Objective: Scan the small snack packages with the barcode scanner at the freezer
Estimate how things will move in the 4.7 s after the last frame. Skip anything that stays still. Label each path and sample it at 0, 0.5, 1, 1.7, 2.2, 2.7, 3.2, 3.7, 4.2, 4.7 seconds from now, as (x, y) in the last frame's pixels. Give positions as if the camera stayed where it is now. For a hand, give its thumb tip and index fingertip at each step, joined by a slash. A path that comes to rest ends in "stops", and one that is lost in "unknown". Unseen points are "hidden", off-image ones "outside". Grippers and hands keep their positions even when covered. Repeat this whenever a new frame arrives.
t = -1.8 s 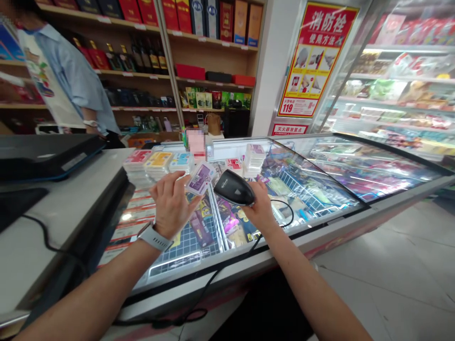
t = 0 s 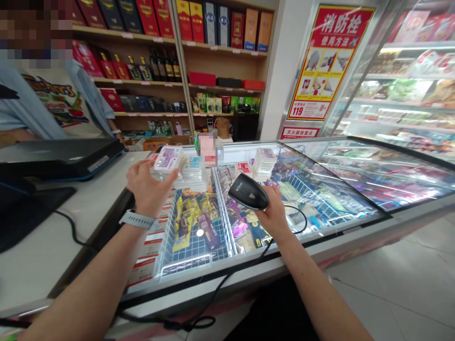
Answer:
black barcode scanner: (248, 192) (248, 192) (290, 183) (307, 183) (286, 187) (256, 200) (255, 201) (256, 199) (255, 200) (280, 189)
clear box with red label: (243, 168) (243, 168) (243, 168) (244, 168) (226, 183) (220, 184) (221, 185) (198, 166) (190, 162) (190, 162)
left hand: (177, 170)/(158, 161) (178, 169)/(156, 154) (235, 184)/(222, 176) (250, 175)/(237, 172) (224, 198)/(219, 180) (215, 200)/(211, 182) (218, 201)/(213, 183) (204, 184)/(191, 165) (196, 174)/(182, 159) (229, 190)/(221, 177)
right hand: (254, 203)/(253, 193) (253, 203)/(253, 192) (290, 196)/(296, 187) (304, 194)/(309, 189) (287, 199)/(291, 190) (260, 210)/(261, 198) (259, 210)/(260, 197) (260, 209)/(261, 197) (261, 210)/(261, 197) (281, 200)/(285, 193)

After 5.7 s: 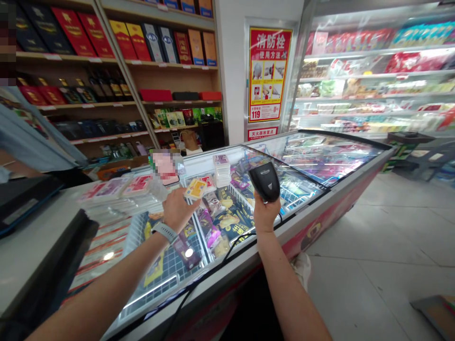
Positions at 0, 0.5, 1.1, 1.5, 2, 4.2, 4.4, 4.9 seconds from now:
black barcode scanner: (264, 181) (228, 190) (201, 200) (199, 201) (200, 204) (248, 197) (238, 200) (245, 179)
clear box with yellow label: (196, 189) (177, 204) (156, 199) (157, 200) (157, 200) (81, 192) stops
clear box with red label: (207, 182) (207, 182) (207, 182) (207, 182) (207, 182) (204, 183) (198, 189) (239, 225)
left hand: (199, 199)/(189, 193) (176, 221)/(163, 205) (155, 217)/(139, 204) (155, 217)/(138, 205) (156, 217)/(140, 204) (211, 189)/(200, 190) (202, 197)/(191, 194) (225, 235)/(231, 238)
right hand: (255, 190)/(263, 184) (233, 201)/(233, 190) (209, 210)/(207, 205) (208, 212)/(205, 208) (206, 214)/(204, 207) (254, 208)/(255, 197) (244, 212)/(244, 202) (247, 193)/(249, 184)

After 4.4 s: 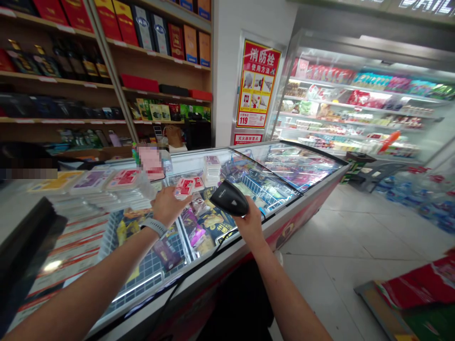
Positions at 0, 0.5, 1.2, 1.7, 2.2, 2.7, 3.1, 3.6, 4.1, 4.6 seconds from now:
black barcode scanner: (230, 199) (237, 180) (228, 186) (225, 189) (204, 200) (202, 204) (203, 206) (202, 206) (204, 206) (215, 201)
clear box with red label: (185, 188) (225, 223) (242, 286) (184, 203) (172, 198) (171, 198) (171, 198) (160, 203) (136, 221) (132, 221)
left hand: (192, 195)/(180, 192) (218, 228)/(221, 233) (236, 322)/(236, 285) (185, 219)/(173, 199) (171, 213)/(160, 195) (170, 213)/(159, 195) (170, 212)/(159, 195) (164, 217)/(150, 202) (144, 229)/(122, 231) (177, 216)/(168, 208)
right hand: (234, 210)/(235, 201) (238, 193)/(240, 185) (233, 196)/(235, 193) (226, 200)/(228, 194) (210, 213)/(209, 205) (209, 216)/(208, 210) (208, 217)/(208, 212) (209, 217)/(211, 214) (211, 217)/(213, 214) (218, 211)/(222, 209)

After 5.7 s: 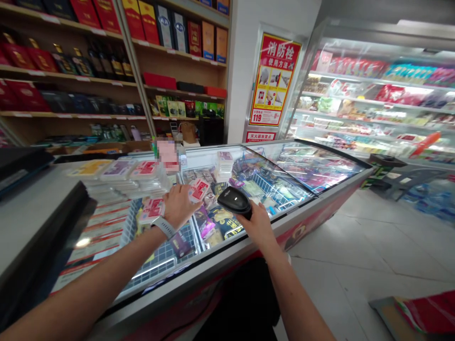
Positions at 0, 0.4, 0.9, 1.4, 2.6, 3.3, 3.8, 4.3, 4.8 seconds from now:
black barcode scanner: (235, 202) (207, 210) (198, 211) (195, 209) (203, 207) (254, 196) (254, 198) (223, 208) (206, 215)
clear box with red label: (198, 190) (168, 204) (166, 203) (165, 201) (155, 207) (156, 205) (156, 205) hidden hidden
clear box with purple label: (225, 156) (225, 156) (225, 156) (225, 156) (225, 156) (225, 156) (224, 160) (181, 197) (169, 204)
left hand: (200, 201)/(191, 188) (167, 219)/(157, 201) (166, 217)/(154, 200) (166, 216)/(153, 199) (162, 211)/(145, 201) (235, 168)/(214, 162) (229, 166)/(215, 160) (179, 212)/(171, 191) (164, 220)/(156, 200)
right hand: (236, 213)/(239, 209) (213, 222)/(215, 218) (205, 223)/(207, 219) (203, 221)/(205, 217) (208, 218)/(213, 216) (253, 206)/(256, 205) (254, 208)/(257, 206) (225, 222)/(228, 216) (213, 228)/(213, 223)

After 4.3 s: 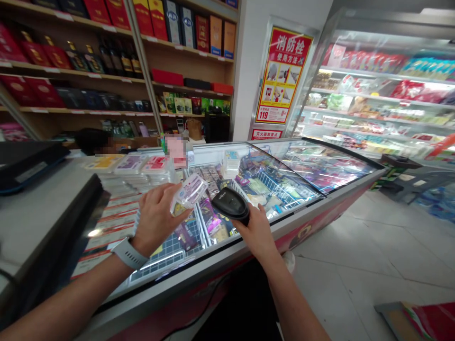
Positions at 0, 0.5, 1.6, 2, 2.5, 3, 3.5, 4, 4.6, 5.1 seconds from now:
black barcode scanner: (231, 205) (214, 211) (215, 209) (216, 208) (240, 201) (263, 200) (260, 202) (231, 210) (211, 214) (212, 214)
clear box with purple label: (190, 192) (179, 198) (162, 199) (163, 200) (165, 199) (167, 197) (167, 197) hidden hidden hidden
clear box with blue label: (232, 156) (232, 156) (232, 156) (232, 156) (232, 156) (232, 156) (228, 158) (190, 194) (179, 200) (179, 199)
left hand: (189, 207)/(181, 186) (174, 214)/(166, 194) (168, 208)/(153, 201) (169, 209)/(150, 199) (197, 197)/(187, 183) (244, 163)/(224, 157) (234, 165)/(221, 157) (189, 209)/(183, 187) (174, 215)/(169, 193) (174, 215)/(168, 194)
right hand: (233, 218)/(236, 213) (221, 224)/(222, 219) (220, 222)/(222, 217) (221, 222)/(224, 218) (241, 213)/(245, 210) (262, 210)/(265, 206) (260, 212)/(263, 210) (234, 224)/(235, 218) (217, 227)/(220, 225) (219, 227)/(220, 223)

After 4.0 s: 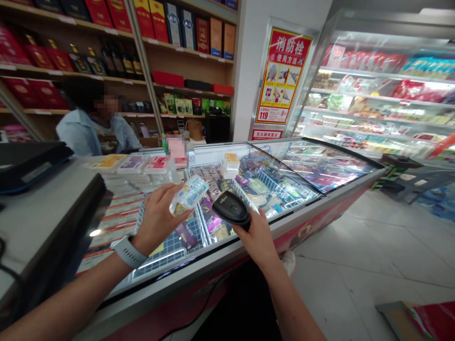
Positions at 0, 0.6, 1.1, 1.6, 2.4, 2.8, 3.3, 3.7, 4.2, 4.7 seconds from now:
black barcode scanner: (231, 208) (211, 213) (212, 212) (214, 212) (222, 209) (254, 200) (270, 204) (274, 206) (255, 208) (225, 215)
clear box with blue label: (191, 193) (180, 198) (180, 197) (165, 194) stops
clear box with yellow label: (231, 158) (231, 158) (231, 158) (231, 158) (231, 158) (231, 158) (231, 158) (230, 159) (211, 182) (188, 194)
left hand: (190, 208)/(184, 187) (175, 213)/(171, 192) (175, 213)/(170, 193) (170, 207)/(157, 193) (174, 207)/(161, 190) (208, 194)/(199, 178) (247, 165)/(226, 159) (239, 164)/(224, 159) (212, 197)/(205, 175) (186, 209)/(180, 187)
right hand: (234, 222)/(235, 216) (218, 226)/(220, 223) (219, 225)/(220, 222) (218, 225)/(220, 218) (225, 221)/(228, 217) (252, 210)/(256, 208) (269, 212)/(273, 209) (272, 214)/(275, 212) (255, 219)/(258, 215) (229, 227)/(231, 222)

